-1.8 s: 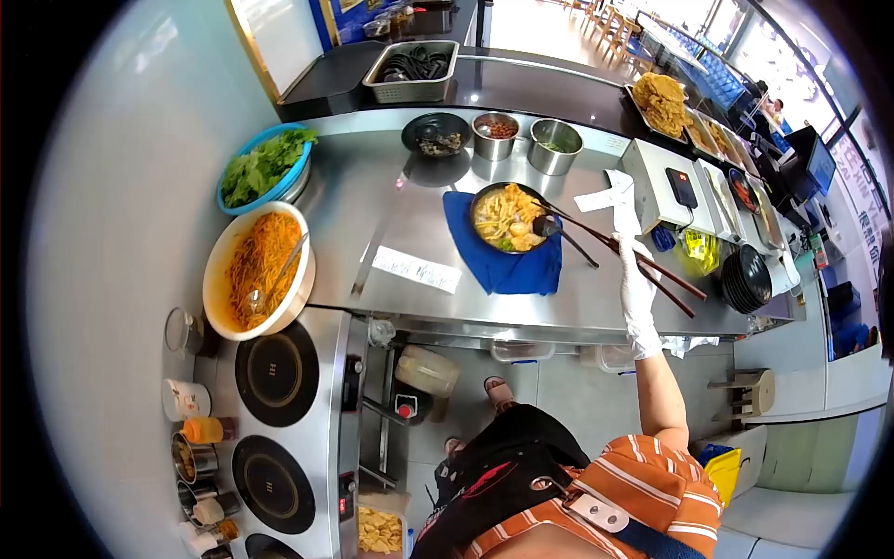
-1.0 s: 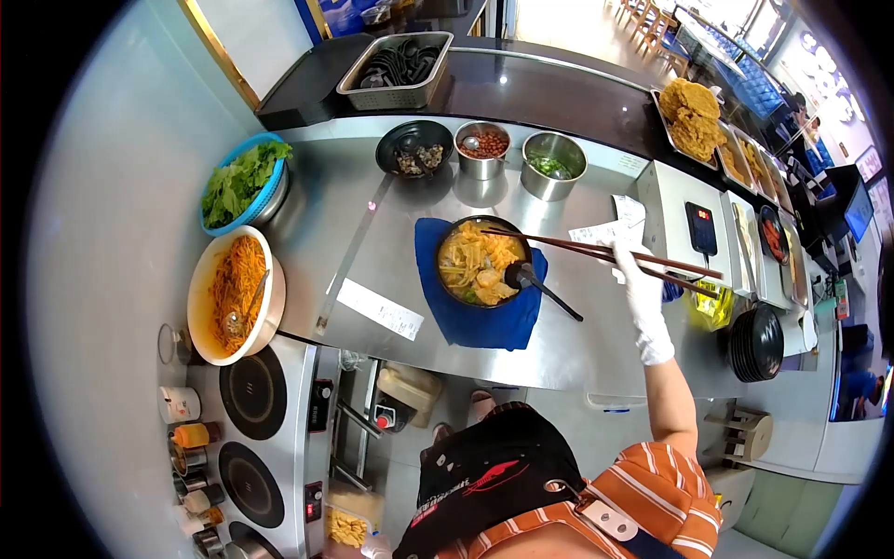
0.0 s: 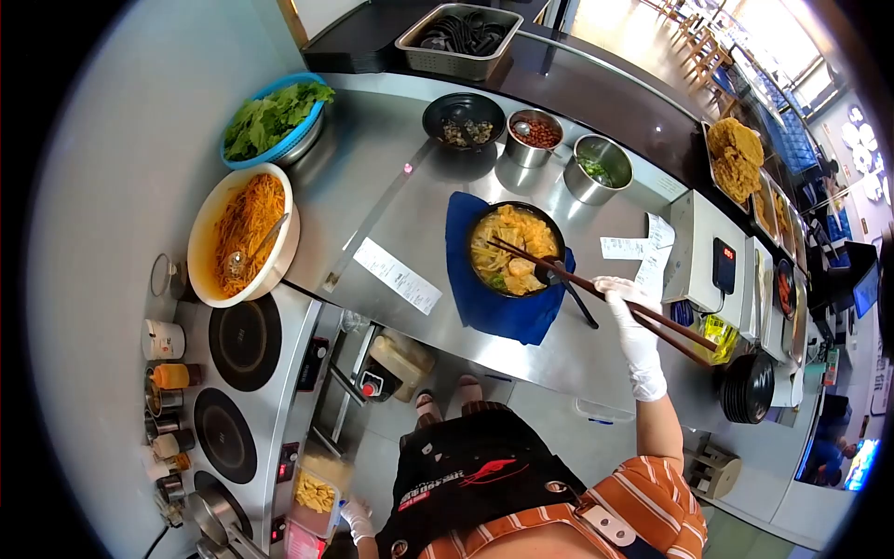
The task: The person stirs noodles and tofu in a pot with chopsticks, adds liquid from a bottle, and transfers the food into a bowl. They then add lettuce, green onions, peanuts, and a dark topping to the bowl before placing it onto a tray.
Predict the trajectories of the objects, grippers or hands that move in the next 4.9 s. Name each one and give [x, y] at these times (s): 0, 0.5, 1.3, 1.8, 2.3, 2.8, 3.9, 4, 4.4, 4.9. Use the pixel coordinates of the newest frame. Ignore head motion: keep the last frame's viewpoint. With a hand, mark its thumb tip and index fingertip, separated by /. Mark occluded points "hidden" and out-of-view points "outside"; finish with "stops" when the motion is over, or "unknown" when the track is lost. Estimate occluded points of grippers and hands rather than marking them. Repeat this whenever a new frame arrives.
long brown chopsticks: [603, 295] [540, 322] [208, 519] hidden hidden hidden hidden hidden hidden hidden
steel cup of green onions: [598, 168] [598, 168] [598, 168] [598, 168] [598, 168] [598, 168] [591, 190] [581, 186] [538, 169] [467, 160]
metal green onion spoon: hidden hidden hidden hidden [615, 174] hidden [606, 211] [601, 207] [583, 202] [533, 240]
left hand: [347, 490]/[353, 496] [352, 492]/[361, 496] [393, 556]/[402, 554] [350, 521]/[354, 523] [412, 276]/[412, 274] [569, 175]/[565, 179] [561, 184]/[553, 179] [548, 178]/[541, 175] [505, 172]/[494, 171] [433, 174]/[420, 176]
right hand: [606, 295]/[601, 288] [574, 323]/[556, 314] [221, 524]/[212, 524] [271, 482]/[253, 470] [615, 193]/[622, 183] [611, 161]/[611, 162] [632, 211]/[622, 211] [628, 208]/[617, 208] [630, 204]/[617, 204] [569, 265]/[565, 254]

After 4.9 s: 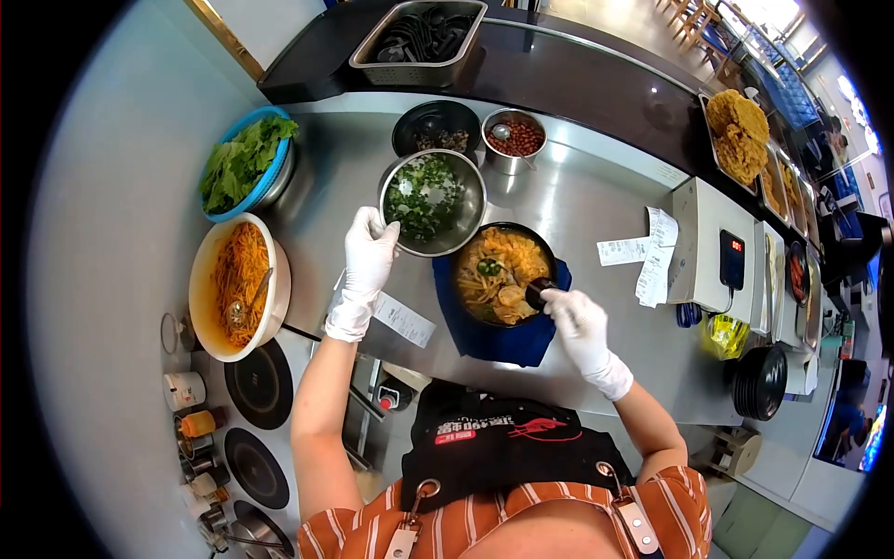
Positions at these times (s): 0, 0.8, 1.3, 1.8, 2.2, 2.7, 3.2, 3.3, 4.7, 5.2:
steel cup of green onions: [432, 203] [455, 215] [444, 218] [447, 202] [596, 188] [601, 175] stops
metal green onion spoon: [514, 278] [480, 242] [484, 238] [523, 264] [612, 193] [610, 177] stops
steel cup of peanuts: [513, 140] [513, 140] [513, 140] [513, 140] [513, 140] [513, 140] [513, 138] [514, 142] [515, 161] [515, 161]
metal peanut spoon: [510, 143] [510, 143] [510, 143] [510, 143] [510, 143] [510, 143] [523, 133] [530, 146] [526, 260] [520, 162]
left hand: [398, 223]/[384, 231] [421, 234]/[407, 243] [411, 235]/[397, 244] [416, 222]/[401, 229] [567, 194]/[555, 193] [560, 190]/[560, 188] [498, 147]/[491, 148] [497, 154]/[488, 149] [412, 251]/[411, 247] [400, 212]/[401, 209]
right hand: [552, 307]/[548, 296] [505, 246]/[498, 240] [536, 235]/[523, 238] [563, 303]/[556, 288] [663, 188]/[657, 183] [532, 166]/[546, 144] [552, 145]/[551, 144] [553, 159]/[549, 155] [567, 277]/[559, 267] [552, 147]/[550, 132]

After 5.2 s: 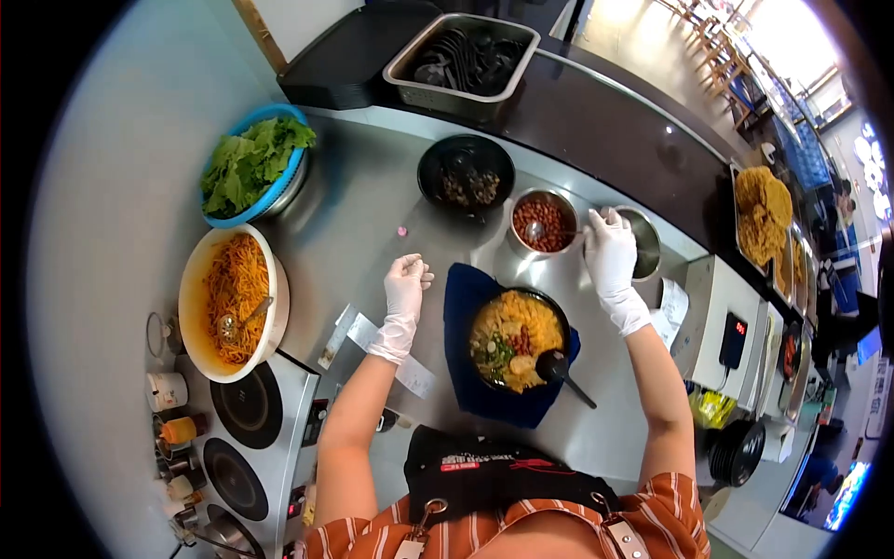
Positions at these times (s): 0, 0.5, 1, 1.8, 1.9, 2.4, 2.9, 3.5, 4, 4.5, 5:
black plastic topping spoon: [465, 184] [472, 175] [484, 187] [476, 187] [476, 190] [492, 196] [515, 227] [533, 313] [478, 198] [467, 194] [467, 194]
black serving tray: [342, 50] [342, 50] [342, 50] [342, 50] [342, 50] [342, 50] [342, 50] [342, 50] [342, 50] [357, 41] [372, 23]
left hand: [419, 260]/[420, 255] [446, 203]/[445, 204] [444, 200]/[447, 193] [448, 200]/[449, 196] [446, 201]/[448, 198] [445, 200]/[448, 195] [416, 215]/[416, 216] [394, 305]/[399, 299] [375, 174]/[369, 168] [374, 71]/[372, 77] [361, 34]/[355, 30]
right hand: [595, 224]/[596, 208] [488, 196]/[497, 200] [514, 219]/[516, 218] [501, 196]/[493, 201] [500, 197]/[493, 202] [519, 206]/[514, 209] [569, 261]/[559, 262] [573, 370]/[573, 352] [501, 218]/[496, 225] [626, 283]/[618, 275] [661, 320]/[653, 316]

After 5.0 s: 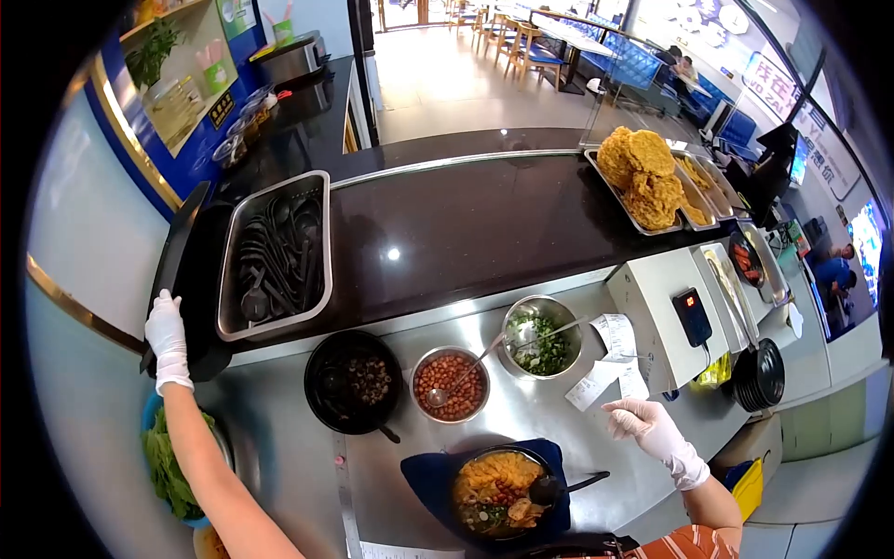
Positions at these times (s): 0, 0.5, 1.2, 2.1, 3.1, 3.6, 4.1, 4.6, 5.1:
black bowl of noodle soup: [503, 492] [503, 492] [503, 492] [503, 492] [503, 492] [501, 492] [505, 493] [540, 457] [501, 248]
black plastic soup ladle: [563, 488] [563, 488] [563, 488] [560, 483] [541, 476] stops
black serving tray: [179, 266] [226, 195] [472, 218] [463, 205] stops
left hand: [172, 299]/[166, 297] [212, 261]/[206, 262] [427, 278]/[428, 275] [444, 535]/[448, 528] [449, 533]/[455, 525] [449, 525]/[451, 511] [442, 522]/[459, 503] [458, 484]/[495, 461] [425, 205]/[458, 236]
right hand: [616, 415]/[605, 410] [633, 419]/[622, 417] [652, 435]/[641, 436] [591, 486]/[583, 474] [552, 497]/[556, 495] [553, 481]/[556, 474] [553, 459]/[534, 459] [617, 398]/[582, 417] [571, 197]/[540, 227]

